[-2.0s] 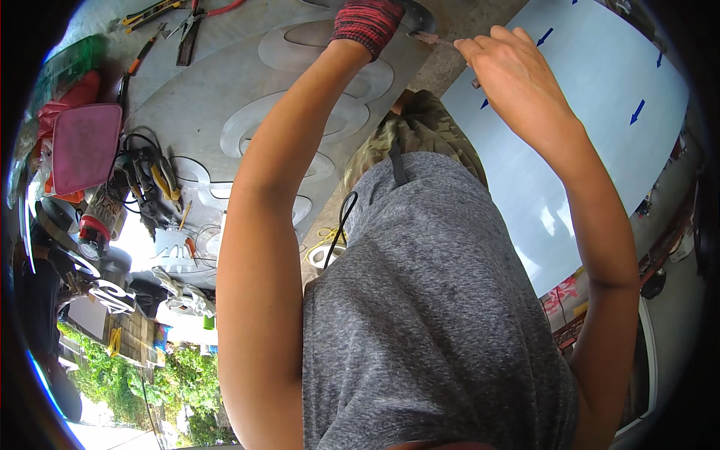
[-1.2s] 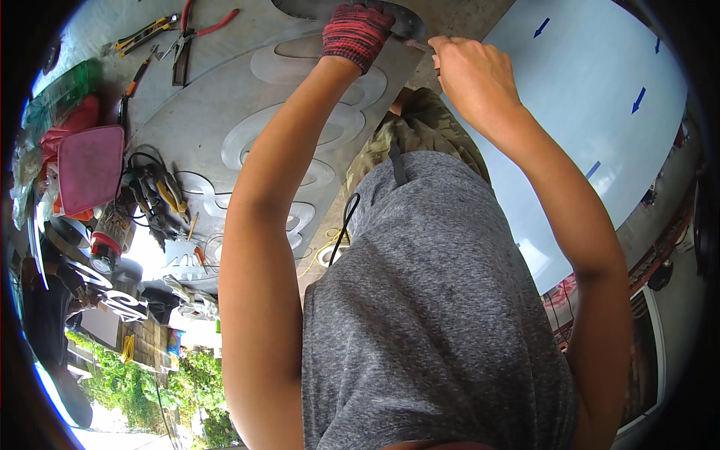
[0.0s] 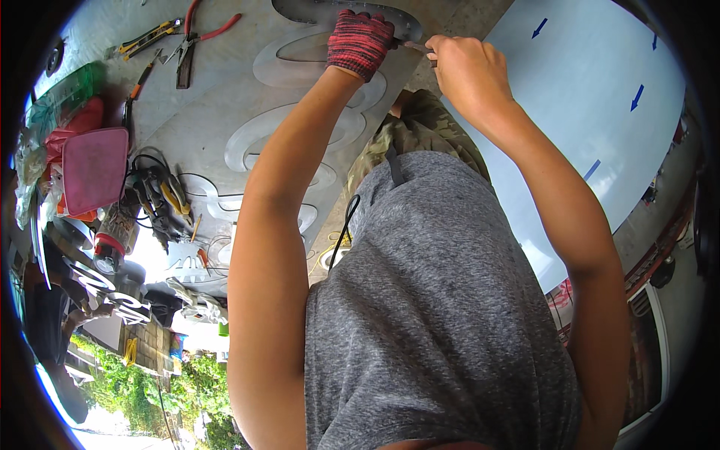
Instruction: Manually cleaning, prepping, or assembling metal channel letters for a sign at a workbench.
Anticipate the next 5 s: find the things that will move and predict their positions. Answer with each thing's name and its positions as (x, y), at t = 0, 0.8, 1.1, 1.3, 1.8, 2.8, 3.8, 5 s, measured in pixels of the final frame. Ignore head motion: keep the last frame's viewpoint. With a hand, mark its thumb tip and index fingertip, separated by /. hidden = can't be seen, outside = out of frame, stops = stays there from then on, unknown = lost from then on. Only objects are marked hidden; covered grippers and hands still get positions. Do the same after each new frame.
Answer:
T-handled metal tool: (417, 47) (410, 44) (408, 44) (409, 45) (407, 45) (364, 108) (351, 87) (351, 87)
left hand: (391, 46)/(382, 35) (375, 31)/(380, 27) (378, 33)/(379, 29) (391, 45)/(382, 32) (391, 43)/(380, 34) (350, 40)/(349, 33) (353, 27)/(353, 19) (353, 27)/(350, 21)
right hand: (445, 61)/(437, 52) (439, 58)/(437, 51) (442, 58)/(431, 46) (436, 62)/(437, 55) (434, 64)/(435, 58) (413, 131)/(390, 115) (439, 62)/(428, 50) (402, 49)/(395, 38)

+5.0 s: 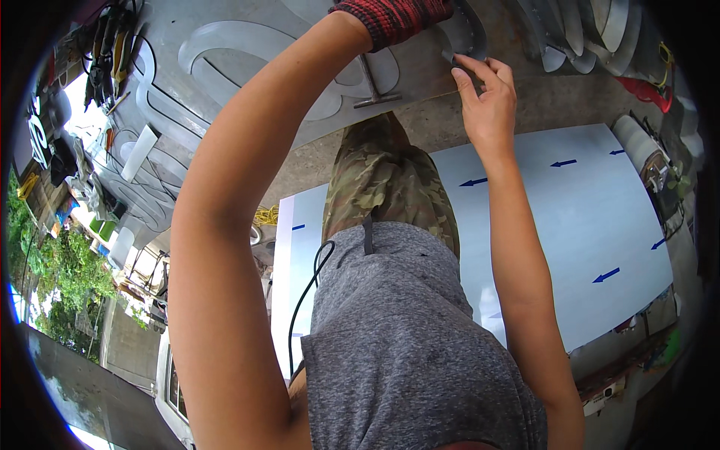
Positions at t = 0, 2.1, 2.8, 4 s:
left hand: (429, 12)/(431, 6) (426, 17)/(445, 14) (443, 13)/(444, 7) (437, 20)/(446, 16)
right hand: (455, 72)/(458, 57) (500, 115)/(506, 99) (480, 129)/(484, 110) (478, 184)/(485, 163)

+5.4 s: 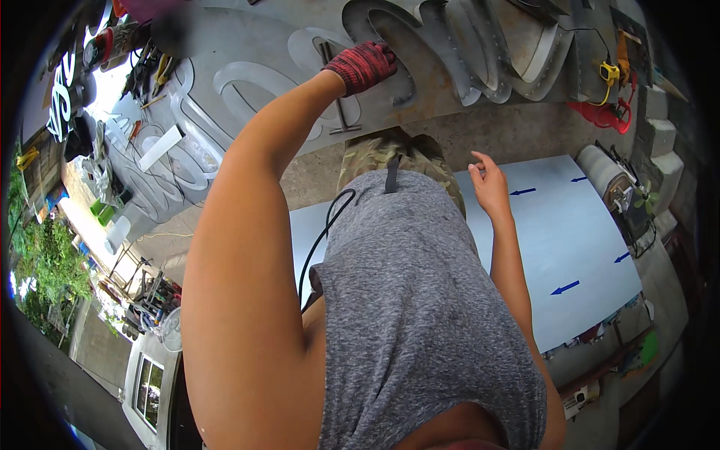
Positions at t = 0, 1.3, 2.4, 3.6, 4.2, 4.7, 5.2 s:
left hand: (381, 70)/(386, 66) (375, 83)/(376, 81) (378, 82)/(379, 80) (381, 74)/(382, 71) (375, 86)/(375, 84) (372, 91)/(374, 88) (376, 84)/(378, 80)
right hand: (470, 167)/(474, 154) outside outside (421, 78)/(418, 70) outside unknown

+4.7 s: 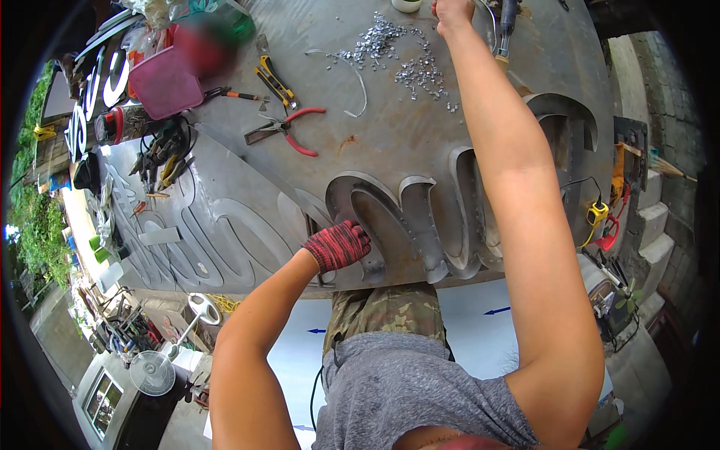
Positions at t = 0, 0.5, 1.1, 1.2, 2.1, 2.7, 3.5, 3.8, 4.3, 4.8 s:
thin metal flux applicator strip: hidden hidden (408, 294) (401, 290) (401, 287) (397, 286) (396, 284) (397, 284) (399, 283) (404, 283)
left hand: (356, 252)/(359, 247) (361, 246)/(364, 241) (356, 235)/(367, 229) stops
right hand: outside (512, 67)/(509, 63) (408, 293)/(408, 287) (402, 289)/(403, 284) (400, 285)/(401, 280) (396, 283)/(398, 279) (398, 283)/(399, 279) (399, 283)/(400, 278) (401, 282)/(401, 277) (406, 282)/(407, 278)

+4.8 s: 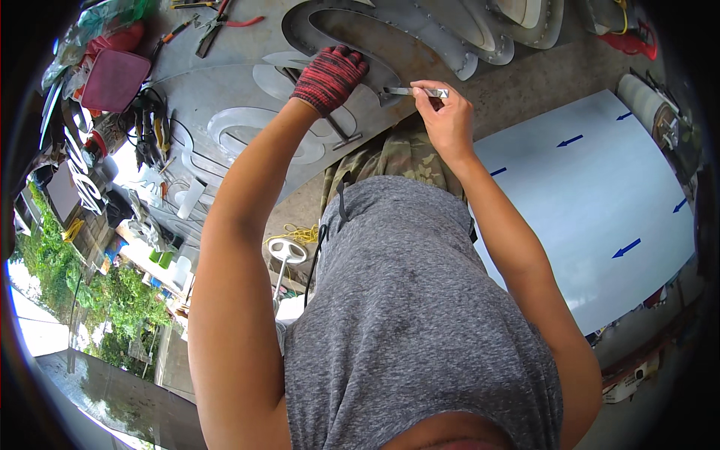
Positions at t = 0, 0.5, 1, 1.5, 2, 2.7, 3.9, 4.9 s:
soldering iron with wooden handle: hidden hidden hidden hidden outside (447, 19) (403, 47) (404, 48)
left hand: (344, 78)/(357, 64) (350, 84)/(352, 75) (355, 93)/(357, 85) (353, 94)/(356, 86) (351, 84)/(353, 78) (347, 74)/(352, 66) (351, 71)/(349, 67) (348, 76)/(347, 70)

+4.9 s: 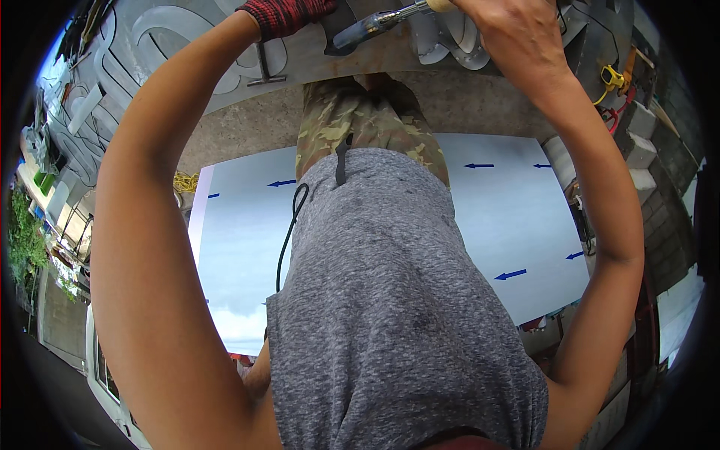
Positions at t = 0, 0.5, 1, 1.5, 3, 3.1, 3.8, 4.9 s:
right hand: outside outside outside (449, 4)/outside (440, 5)/outside (444, 5)/outside (450, 5)/outside (455, 5)/outside

